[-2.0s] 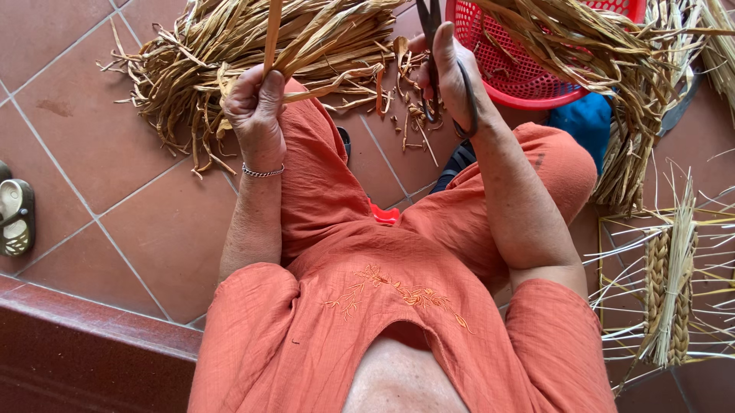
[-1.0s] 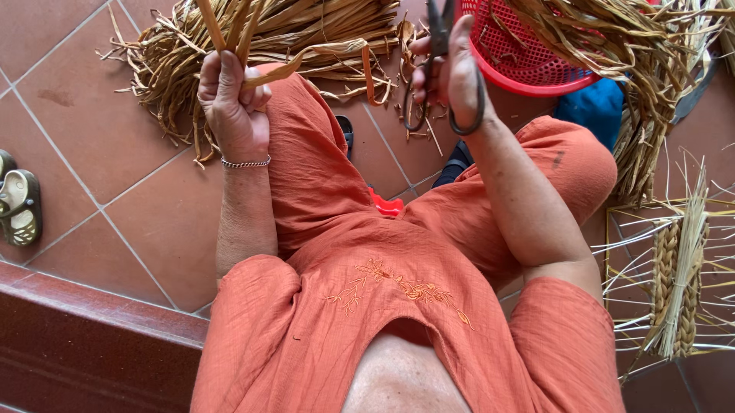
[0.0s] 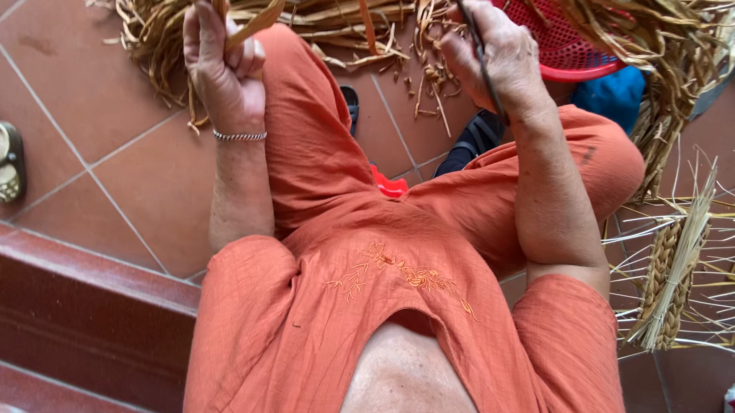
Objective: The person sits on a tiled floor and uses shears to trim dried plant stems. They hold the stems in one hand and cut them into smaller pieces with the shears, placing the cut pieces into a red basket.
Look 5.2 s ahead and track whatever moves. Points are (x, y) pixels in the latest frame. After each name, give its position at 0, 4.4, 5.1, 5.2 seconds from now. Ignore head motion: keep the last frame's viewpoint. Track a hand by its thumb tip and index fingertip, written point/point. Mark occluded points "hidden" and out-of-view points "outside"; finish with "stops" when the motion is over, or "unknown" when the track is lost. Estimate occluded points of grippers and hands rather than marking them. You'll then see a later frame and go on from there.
black metal shears: (482, 57) outside outside outside
left hand: (201, 20)/(212, 23) outside (441, 8)/outside (443, 14)/outside
right hand: (448, 55)/(462, 23) outside outside outside

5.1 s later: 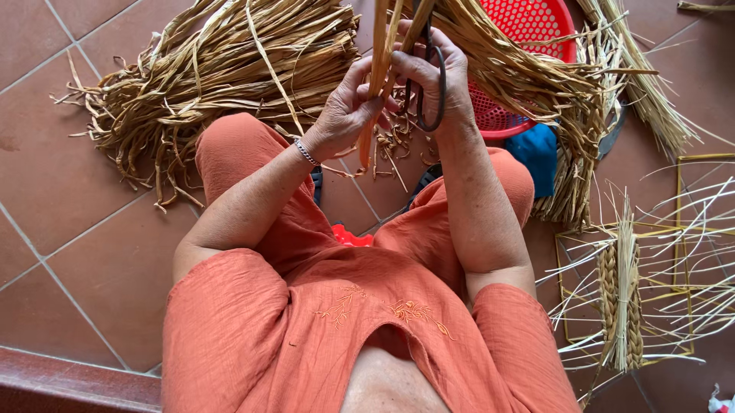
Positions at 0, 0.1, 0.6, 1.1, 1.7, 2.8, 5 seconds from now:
black metal shears: (427, 60) (423, 62) (399, 70) (393, 75) (378, 74) (381, 86) (397, 63)
small bunch of dried stems: (380, 63) (380, 65) (370, 75) (356, 73) (348, 66) (327, 72) hidden
left hand: (382, 99)/(384, 57) (384, 103)/(389, 66) (358, 56)/(362, 40) (362, 54)/(365, 49) (350, 41)/(359, 35) (344, 49)/(351, 48) (301, 41)/(300, 49)
right hand: (394, 56)/(401, 26) (391, 61)/(398, 31) (371, 74)/(378, 47) (363, 78)/(373, 45) (357, 80)/(366, 60) (376, 77)/(368, 74) (390, 56)/(386, 72)

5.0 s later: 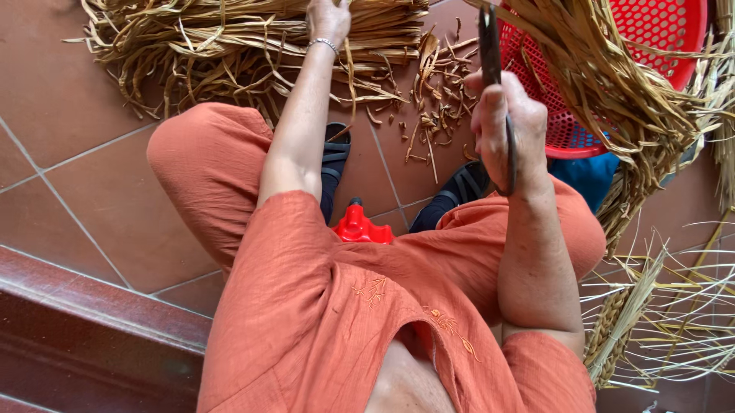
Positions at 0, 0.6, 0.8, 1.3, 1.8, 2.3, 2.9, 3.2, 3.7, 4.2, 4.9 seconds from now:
black metal shears: (494, 86) (476, 84) (466, 120) (433, 171) (455, 135) (457, 139) (459, 135) (456, 135) (455, 147) (451, 152) (472, 136)
small bunch of dried stems: hidden (419, 158) (384, 123) (358, 96) (375, 101) (385, 109) (386, 109) (380, 108) (374, 112) (372, 112) (401, 124)
left hand: outside (437, 154)/(446, 144) (391, 86)/(416, 89) (348, 51)/(375, 71) (401, 88)/(410, 69) (414, 103)/(419, 93) (417, 108)/(423, 100) (412, 109)/(418, 104) (411, 110)/(415, 101) (408, 116)/(411, 113) (425, 148)/(425, 95)
right hand: (493, 87)/(471, 84) (445, 86)/(453, 68) (436, 137)/(436, 115) (423, 187)/(423, 170) (446, 139)/(439, 121) (450, 138)/(446, 134) (458, 136)/(445, 138) (462, 131)/(435, 135) (456, 147)/(434, 145) (451, 157)/(431, 146) (442, 128)/(442, 124)

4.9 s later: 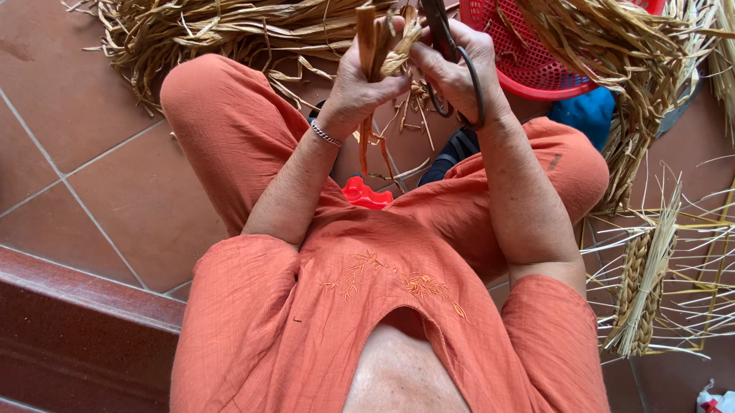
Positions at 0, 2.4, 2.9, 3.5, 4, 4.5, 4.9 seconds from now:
black metal shears: (448, 53) (436, 158) (407, 177) (444, 76) (442, 49) (442, 56) (445, 55)
small bunch of dried stems: (379, 55) (374, 74) (380, 62) outside (363, 14) (359, 14) (366, 15)
left hand: (406, 80)/(399, 26) outside unknown
right hand: (417, 49)/(417, 47) (417, 161)/(421, 150) (404, 180)/(408, 170) (442, 79)/(413, 72) (479, 24)/(411, 43) (472, 42)/(411, 41) (482, 39)/(414, 56)

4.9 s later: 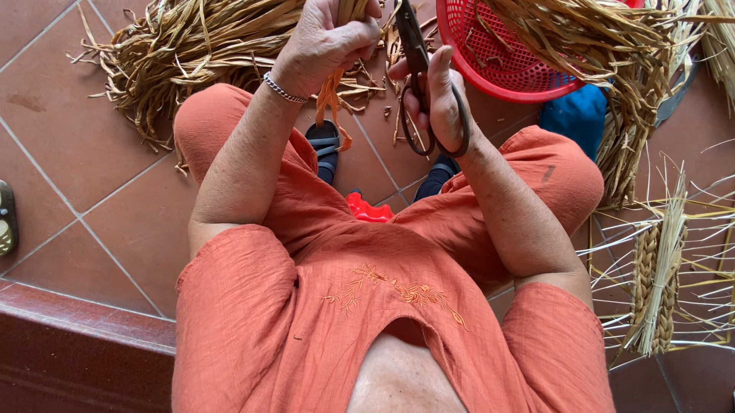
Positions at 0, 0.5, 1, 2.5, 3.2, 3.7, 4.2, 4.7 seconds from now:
black metal shears: (421, 73) (420, 79) (457, 61) (458, 55) (485, 53) (446, 60) (439, 58) (448, 51)
small bunch of dried stems: (342, 44) (349, 44) (355, 48) (352, 20) (343, 20) (352, 18) (359, 31) (359, 39)
left hand: (374, 26)/(379, 18) (375, 19)/(386, 13) (385, 30)/(389, 29) (367, 20)/(378, 44) (354, 29)/(362, 53) (361, 34)/(372, 41) (366, 53)/(368, 60) (364, 55)/(372, 65)
right hand: (452, 57)/(394, 75) (483, 50)/(380, 85) (534, 38)/(417, 69) (474, 47)/(432, 26) (528, 30)/(462, 25) (455, 63)/(418, 44) (453, 53)/(415, 56) (420, 48)/(449, 17)

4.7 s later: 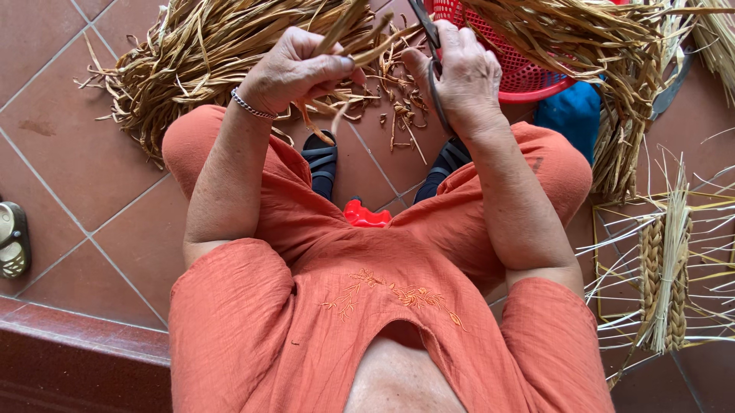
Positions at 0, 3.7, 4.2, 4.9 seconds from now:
black metal shears: (434, 55) (453, 170) (433, 159) (427, 5)
right hand: (406, 54)/(433, 23) (429, 186)/(453, 163) (411, 176)/(430, 150) (410, 7)/outside

